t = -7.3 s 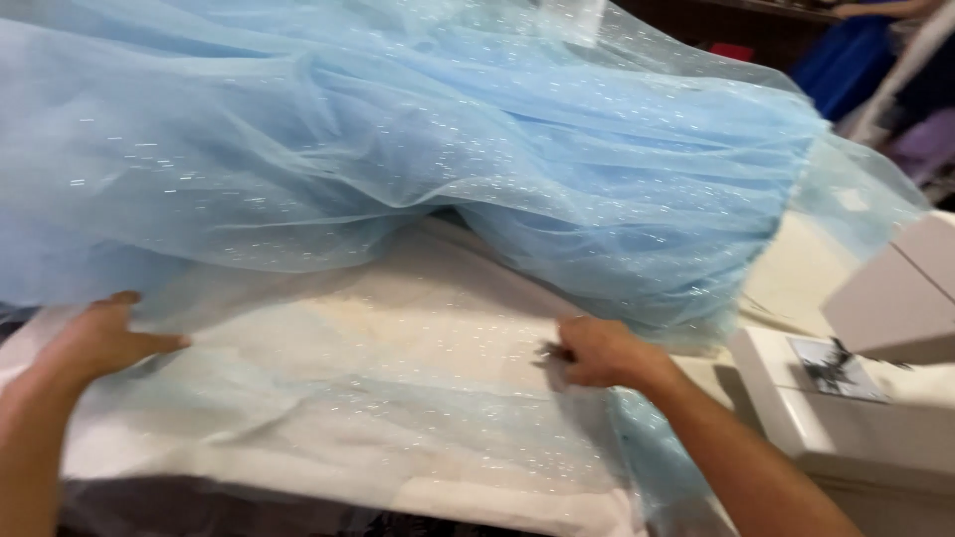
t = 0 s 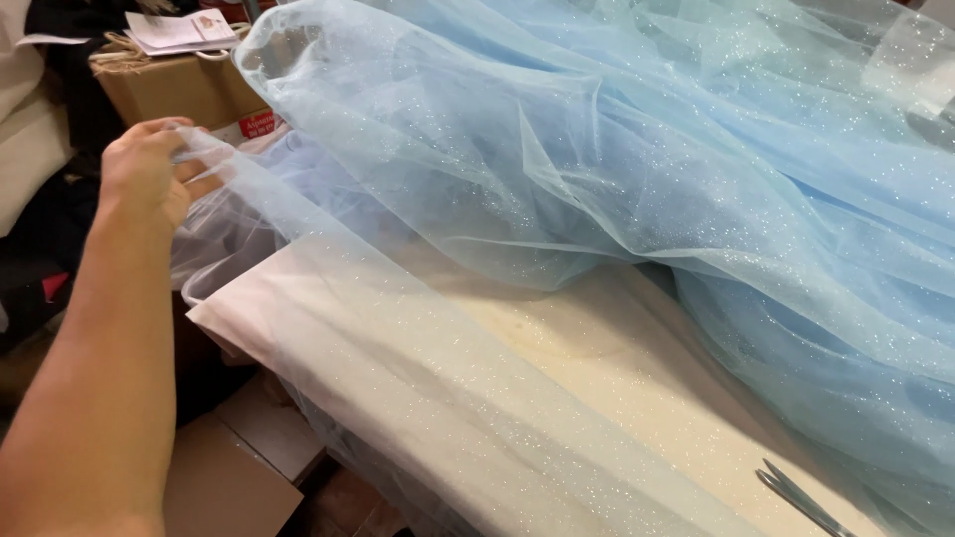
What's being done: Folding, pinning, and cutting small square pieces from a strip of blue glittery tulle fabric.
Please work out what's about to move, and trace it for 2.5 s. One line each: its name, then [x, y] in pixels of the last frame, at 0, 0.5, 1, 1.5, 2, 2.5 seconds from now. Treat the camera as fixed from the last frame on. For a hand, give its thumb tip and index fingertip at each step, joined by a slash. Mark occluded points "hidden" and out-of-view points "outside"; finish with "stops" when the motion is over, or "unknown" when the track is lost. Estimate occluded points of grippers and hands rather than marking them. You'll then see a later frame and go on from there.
blue glittery tulle strip: [500, 388] [594, 519] outside outside outside outside

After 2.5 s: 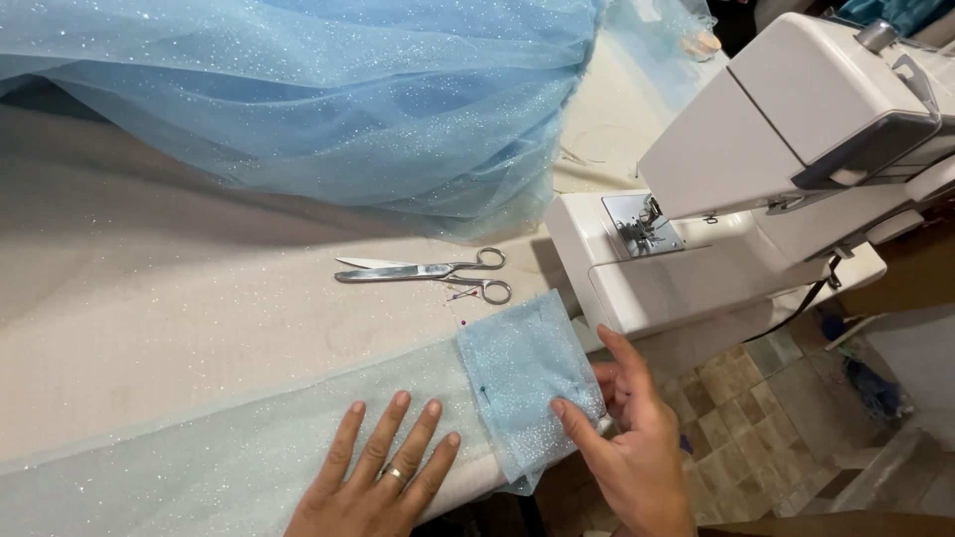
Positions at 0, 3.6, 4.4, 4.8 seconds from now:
blue glittery tulle strip: [395, 418] [250, 459] [259, 457] [259, 457]
left hand: [439, 481]/[456, 432] [385, 507]/[370, 495] [352, 478]/[349, 462] [359, 492]/[351, 486]
right hand: [559, 403]/[602, 327] [342, 446]/[326, 378] [362, 482]/[330, 381] [368, 486]/[329, 383]

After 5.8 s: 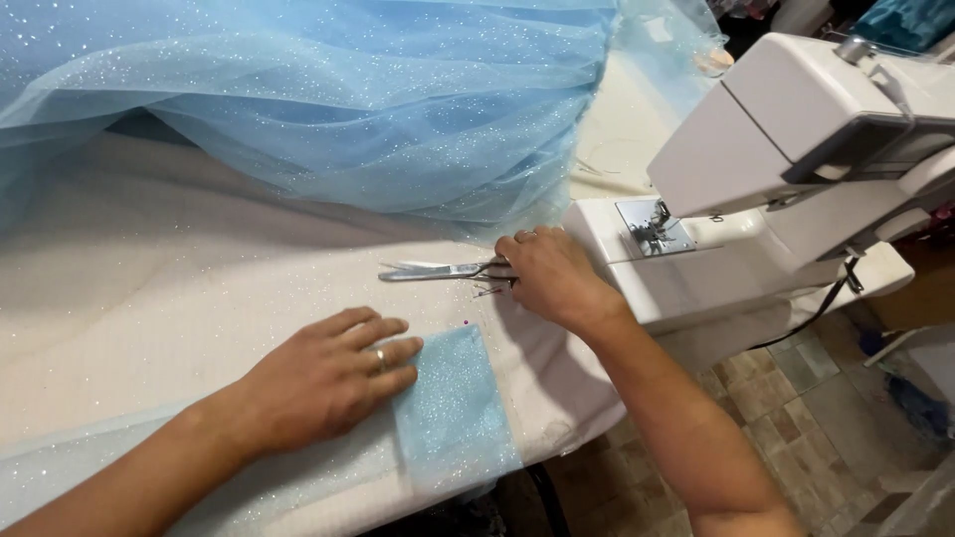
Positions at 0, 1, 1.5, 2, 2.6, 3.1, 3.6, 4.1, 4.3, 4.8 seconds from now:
silver metal scissors: [463, 272] [518, 241] [509, 367] [260, 307] [526, 470] outside outside outside outside outside
blue glittery tulle strip: [328, 452] hidden hidden outside [183, 444] [204, 451] [198, 454] [194, 454] [188, 459] [186, 454]
right hand: [526, 285]/[510, 259] [539, 294]/[556, 272] [530, 434]/[550, 410] [267, 384]/[285, 366] outside/[538, 524] outside outside outside outside outside

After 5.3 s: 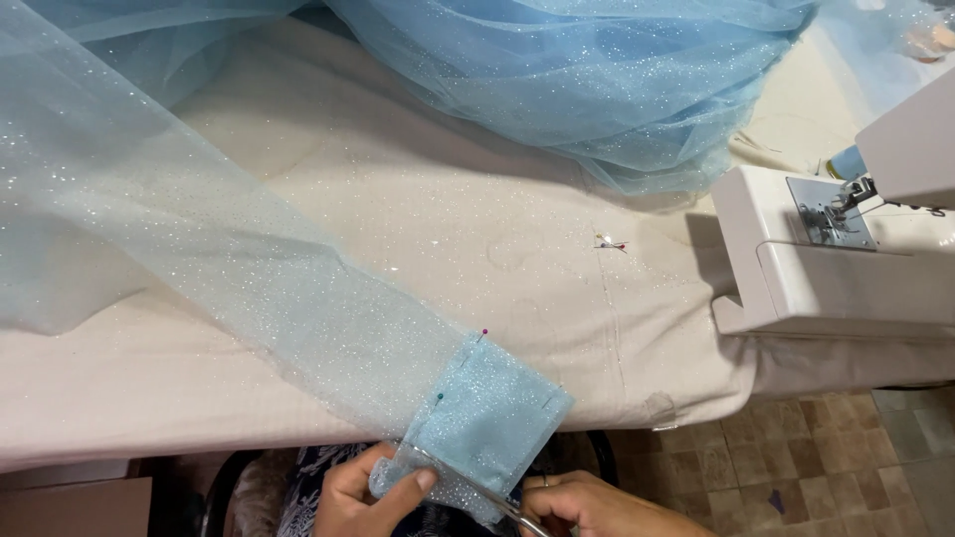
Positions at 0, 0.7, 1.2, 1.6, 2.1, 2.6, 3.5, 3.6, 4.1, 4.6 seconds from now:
silver metal scissors: [480, 489] [470, 484] [474, 484] [504, 494] [551, 269] [541, 257] stops
blue glittery tulle strip: [336, 325] [335, 328] [337, 327] [340, 327] [355, 326] [355, 326] [355, 326] [355, 326] [393, 313] [354, 297]
small blue tulle scrap: [394, 477] [395, 480] [398, 482] [393, 488] [359, 492] [220, 485] hidden hidden hidden hidden
left hand: [432, 470]/[428, 479] [435, 476]/[419, 493] [438, 478]/[424, 488] [431, 483]/[422, 496] [383, 493]/[391, 474] [219, 480]/[218, 486] [411, 419]/[417, 371] [474, 434]/[483, 363] [399, 354]/[377, 246] [391, 461]/[374, 367]
right hand: outside outside outside/[561, 528] [574, 534]/[579, 529] [586, 326]/[583, 293] [550, 461]/[538, 376] [639, 426]/[617, 420] [636, 425]/[611, 419] [622, 414]/[621, 406] [565, 354]/[530, 364]

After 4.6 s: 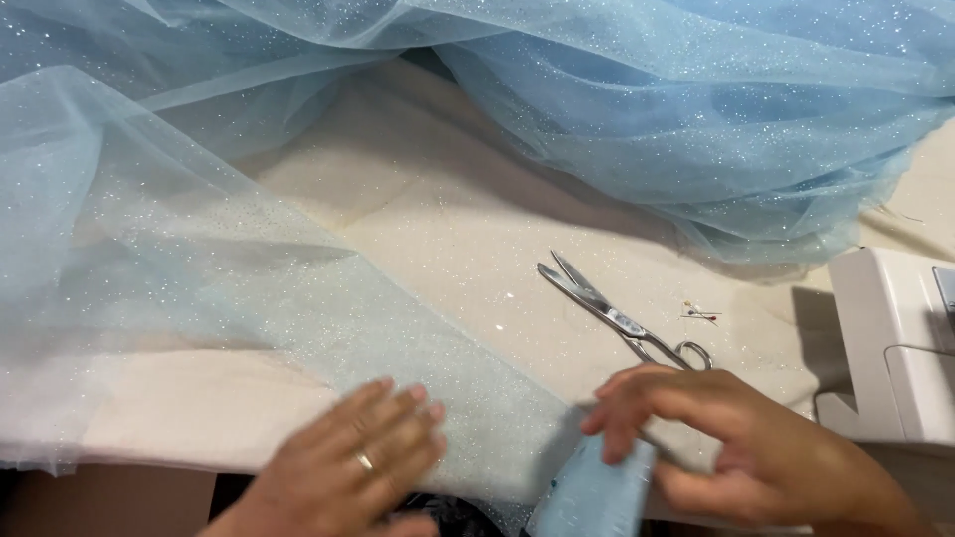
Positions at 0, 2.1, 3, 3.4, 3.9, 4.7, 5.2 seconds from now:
blue glittery tulle strip: [440, 388] [368, 353] [384, 341] stops
left hand: [448, 531]/[446, 442] [381, 482]/[398, 436] [446, 515]/[435, 440] outside/[476, 459] [506, 434]/[489, 411] [490, 439]/[510, 412] [485, 445]/[512, 407]
right hand: [650, 464]/[610, 470] [501, 423]/[490, 358] [488, 472]/[466, 412] [496, 493]/[468, 409] [524, 378]/[514, 365] [530, 333]/[528, 330] [523, 347]/[534, 362]

